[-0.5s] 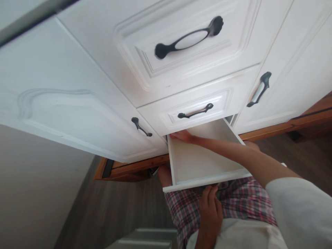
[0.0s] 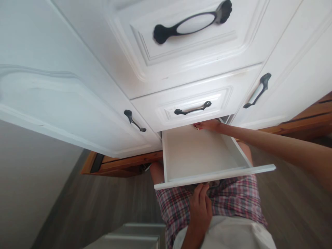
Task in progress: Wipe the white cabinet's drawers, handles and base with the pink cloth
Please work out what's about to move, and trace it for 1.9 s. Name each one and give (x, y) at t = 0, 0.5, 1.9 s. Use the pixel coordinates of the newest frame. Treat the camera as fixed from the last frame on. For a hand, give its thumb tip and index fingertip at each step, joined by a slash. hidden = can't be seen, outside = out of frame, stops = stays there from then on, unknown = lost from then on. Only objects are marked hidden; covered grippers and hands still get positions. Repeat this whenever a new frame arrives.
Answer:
pink cloth: (194, 139) (223, 148) (271, 127)
white drawer with black handle: (203, 156) (202, 152) (194, 133)
left hand: (204, 193)/(208, 183) (204, 191)/(207, 183) (193, 141)/(192, 135)

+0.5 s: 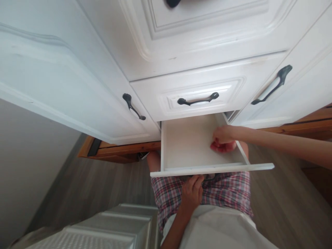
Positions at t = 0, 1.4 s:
pink cloth: (222, 146) (274, 130)
white drawer with black handle: (200, 147) (194, 128)
left hand: (198, 186)/(202, 178) (192, 136)/(192, 130)
right hand: (218, 143)/(218, 144) (267, 133)/(285, 137)

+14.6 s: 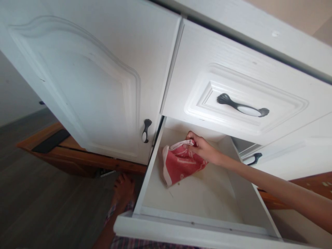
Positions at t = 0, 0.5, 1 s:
right hand: (185, 146)/(187, 143) (197, 141)/(191, 133) (188, 173)/(175, 160)

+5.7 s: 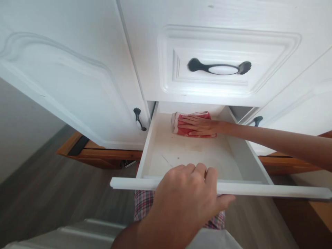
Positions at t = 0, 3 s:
pink cloth: (193, 124) (158, 156)
white drawer with black handle: (202, 152) (192, 149)
left hand: (225, 195)/(206, 187) (209, 176)/(211, 187)
right hand: (191, 133)/(180, 125) (153, 190)/(146, 153)

